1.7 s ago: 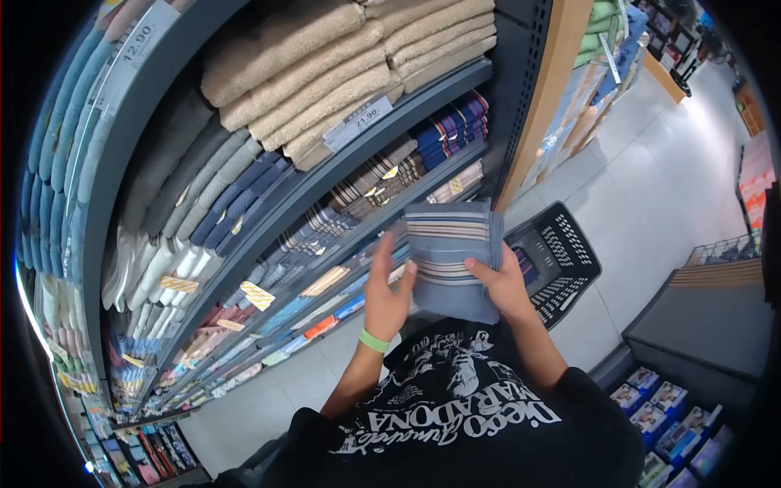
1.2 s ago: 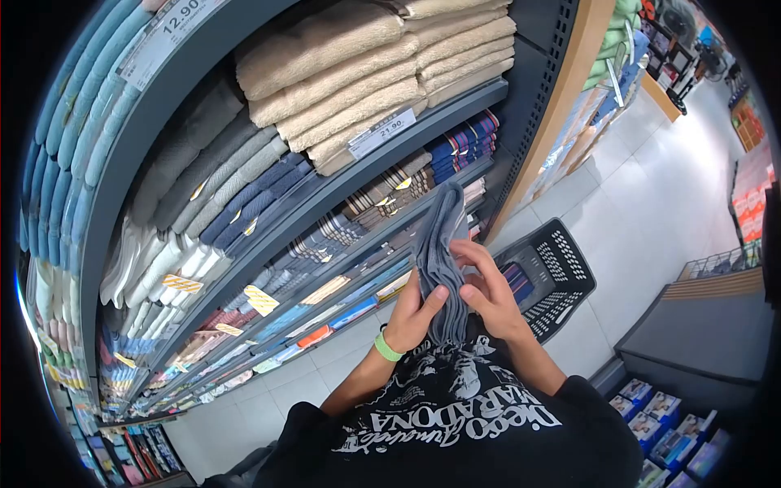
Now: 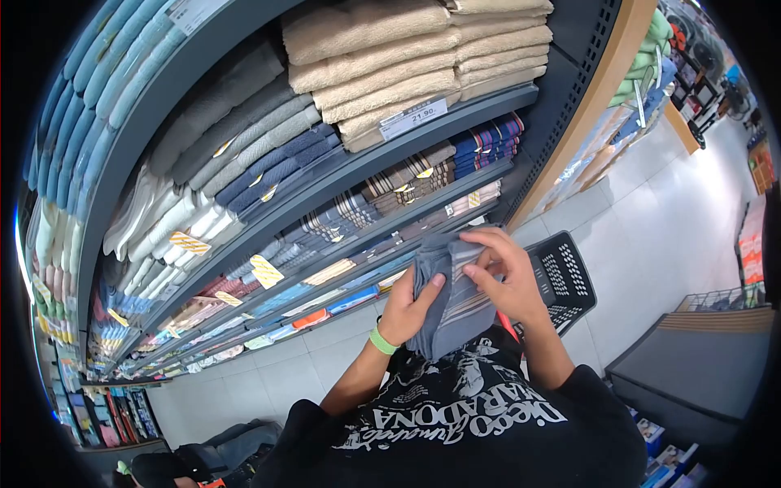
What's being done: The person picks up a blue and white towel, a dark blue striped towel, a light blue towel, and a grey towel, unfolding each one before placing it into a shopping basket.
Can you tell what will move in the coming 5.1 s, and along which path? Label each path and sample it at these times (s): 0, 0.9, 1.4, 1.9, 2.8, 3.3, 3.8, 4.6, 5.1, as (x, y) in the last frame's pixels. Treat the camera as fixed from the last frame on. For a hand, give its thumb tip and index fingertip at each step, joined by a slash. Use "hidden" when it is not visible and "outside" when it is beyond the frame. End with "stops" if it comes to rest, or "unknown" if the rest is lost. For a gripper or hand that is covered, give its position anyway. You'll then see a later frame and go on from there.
blue and white striped towel: (451, 293) (461, 300) (461, 309) (457, 289) (454, 312) (453, 316) (455, 315) (445, 325) (442, 322)
left hand: (440, 278)/(441, 259) (453, 300)/(450, 278) (439, 295)/(450, 282) (430, 281)/(429, 291) (433, 292)/(435, 301) (438, 299)/(444, 293) (436, 295)/(438, 281) (437, 301)/(438, 293) (434, 301)/(435, 293)
right hand: (473, 269)/(473, 233) (468, 286)/(470, 273) (471, 299)/(470, 289) (481, 294)/(477, 277) (461, 303)/(456, 286) (465, 304)/(458, 285) (469, 302)/(458, 289) (461, 302)/(453, 285) (460, 309)/(452, 290)

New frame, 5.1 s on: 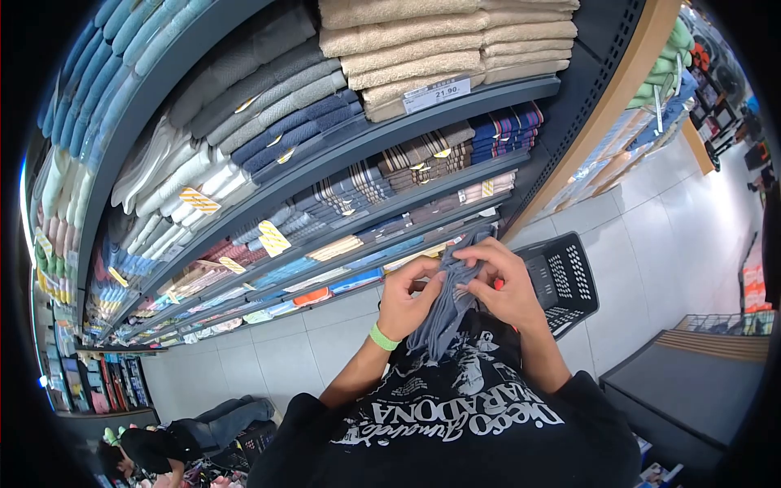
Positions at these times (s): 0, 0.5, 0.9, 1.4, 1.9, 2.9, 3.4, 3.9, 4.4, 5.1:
blue and white striped towel: (449, 299) (450, 301) (444, 277) (454, 286) (450, 265) (453, 288) (502, 314) (499, 306) (495, 298) (500, 299)
left hand: (443, 277)/(445, 268) (438, 269)/(441, 273) (398, 248)/(400, 257) (439, 273)/(420, 235) (444, 278)/(437, 243) (454, 256)/(470, 255) (533, 279)/(533, 279) (517, 282)/(510, 279) (511, 277)/(510, 267) (510, 285)/(512, 282)
right hand: (468, 287)/(462, 265) (468, 292)/(458, 270) (484, 290)/(469, 267) (491, 236)/(503, 206) (491, 270)/(484, 256) (510, 302)/(510, 282) (545, 323)/(546, 315) (534, 310)/(530, 311) (521, 306)/(524, 311) (521, 303)/(524, 304)

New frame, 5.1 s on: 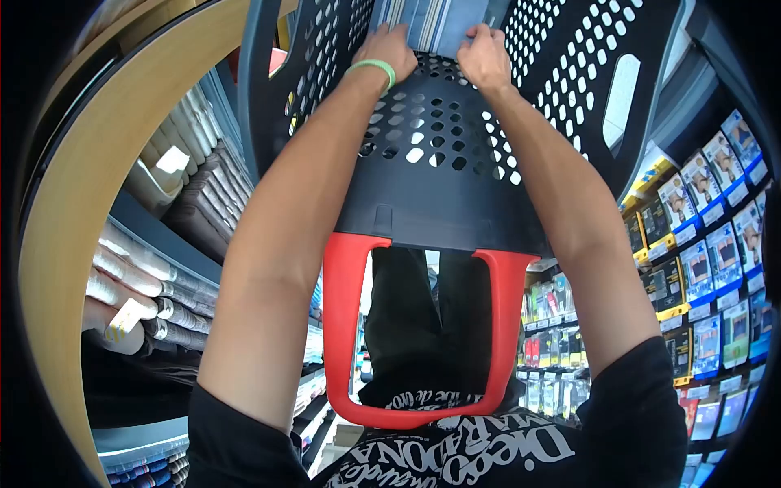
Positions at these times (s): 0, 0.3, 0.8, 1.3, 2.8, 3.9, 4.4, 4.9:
blue and white striped towel: (433, 21) (426, 3) stops
black shopping basket with red handle: (445, 98) (445, 98) (445, 98) (364, 433) (363, 357) (373, 322) (358, 346) (371, 345)
left hand: (404, 53)/(402, 33) (390, 87)/(381, 64) (328, 229)/(330, 206) (342, 304)/(346, 299) (362, 324)/(365, 315) (345, 337)/(346, 330) (343, 338)/(343, 332) (322, 378)/(320, 376)
right hand: (466, 48)/(475, 35) (464, 84)/(470, 71) (521, 192)/(503, 175) (413, 427)/(414, 400) (395, 386)/(385, 375) (381, 376)/(378, 367) (362, 395)/(360, 392) (285, 446)/(271, 439)

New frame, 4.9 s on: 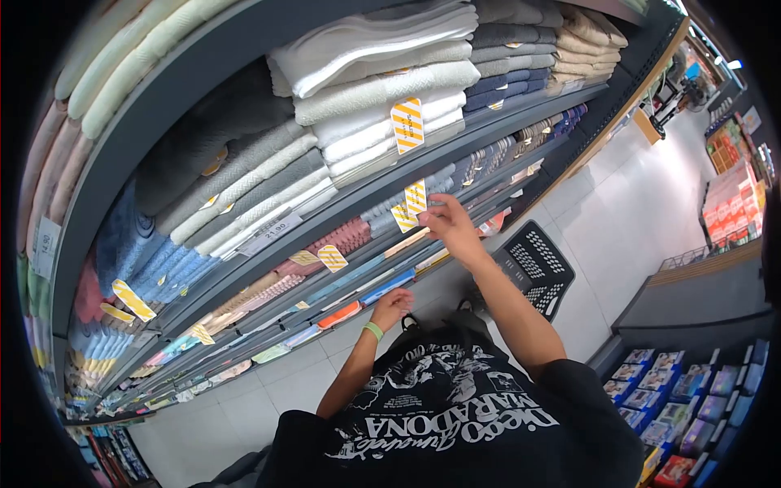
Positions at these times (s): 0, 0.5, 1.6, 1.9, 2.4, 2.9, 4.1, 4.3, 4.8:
light blue ribbed towel: (412, 187) (412, 184) (454, 270) (494, 312) (483, 277) (457, 247) (462, 252) (482, 247) (477, 256)
left hand: (405, 300)/(410, 295) (425, 301)/(430, 294) (397, 262)/(434, 242) (481, 287)/(490, 272) (503, 282)/(483, 249) (477, 288)/(454, 246) (485, 276)/(476, 254) (488, 286)/(492, 262) (489, 289)/(487, 264)
right hand: (424, 217)/(431, 199) (413, 187)/(414, 186) (497, 278)/(489, 279) (533, 311)/(515, 302) (519, 260)/(513, 249) (482, 267)/(480, 237) (503, 258)/(499, 239) (508, 275)/(501, 256) (495, 276)/(503, 264)

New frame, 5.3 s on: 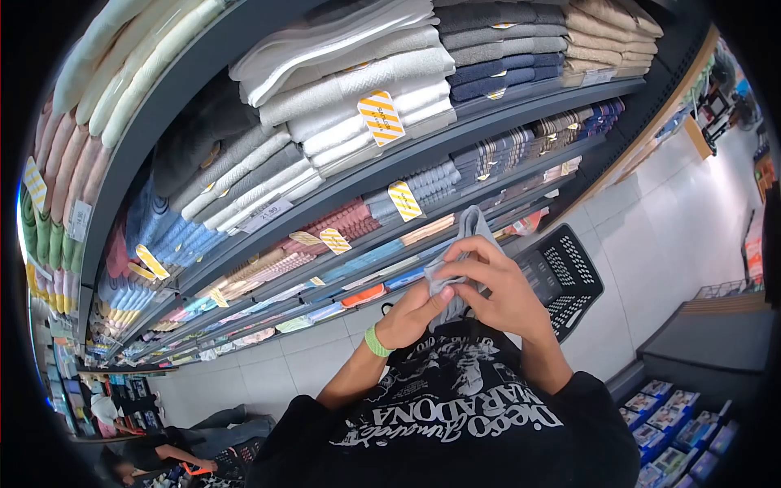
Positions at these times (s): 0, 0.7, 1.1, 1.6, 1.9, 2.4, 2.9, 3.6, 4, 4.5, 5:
light blue ribbed towel: (456, 264) (445, 278) (450, 291) (451, 292) (449, 288) (449, 289) (451, 280) (451, 279) (451, 301) stops
left hand: (450, 289)/(463, 272) (419, 276)/(420, 263) (432, 289)/(427, 278) (428, 300)/(431, 289) (437, 304)/(439, 280) (438, 293)/(443, 283) (436, 285)/(440, 275) (442, 291)/(441, 270) (444, 295)/(446, 274) (440, 300)/(444, 280) (438, 294)/(440, 285)
right hand: (457, 291)/(451, 281) (488, 302)/(494, 293) (444, 312)/(443, 298) (448, 298)/(455, 287) (453, 291)/(458, 281) (455, 296)/(451, 285) (456, 283)/(462, 272) (461, 286)/(453, 276) (459, 296)/(456, 284) (454, 303)/(459, 289) (453, 304)/(461, 290)

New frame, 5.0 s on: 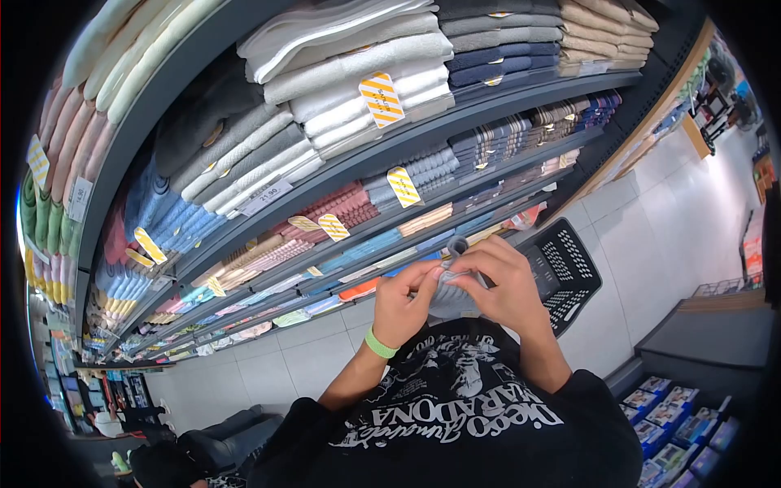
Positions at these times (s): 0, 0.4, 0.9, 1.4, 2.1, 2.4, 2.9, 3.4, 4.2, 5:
light blue ribbed towel: (451, 282) (454, 272) (447, 299) (443, 293) (465, 277) (459, 271) (446, 273) (452, 267) (446, 274) (447, 278)
left hand: (437, 273)/(439, 265) (448, 286)/(447, 267) (430, 288)/(444, 276) (382, 274)/(413, 262) (430, 278)/(446, 262) (442, 275)/(449, 255) (436, 269)/(440, 252) (450, 281)/(452, 256) (444, 287)/(450, 256) (437, 274)/(447, 257)
right hand: (453, 282)/(461, 268) (460, 274)/(469, 258) (445, 311)/(455, 281) (481, 225)/(475, 228) (490, 250)/(480, 247) (493, 248)/(488, 243) (458, 309)/(452, 278) (460, 278)/(453, 262) (463, 286)/(452, 274) (461, 284)/(454, 272)

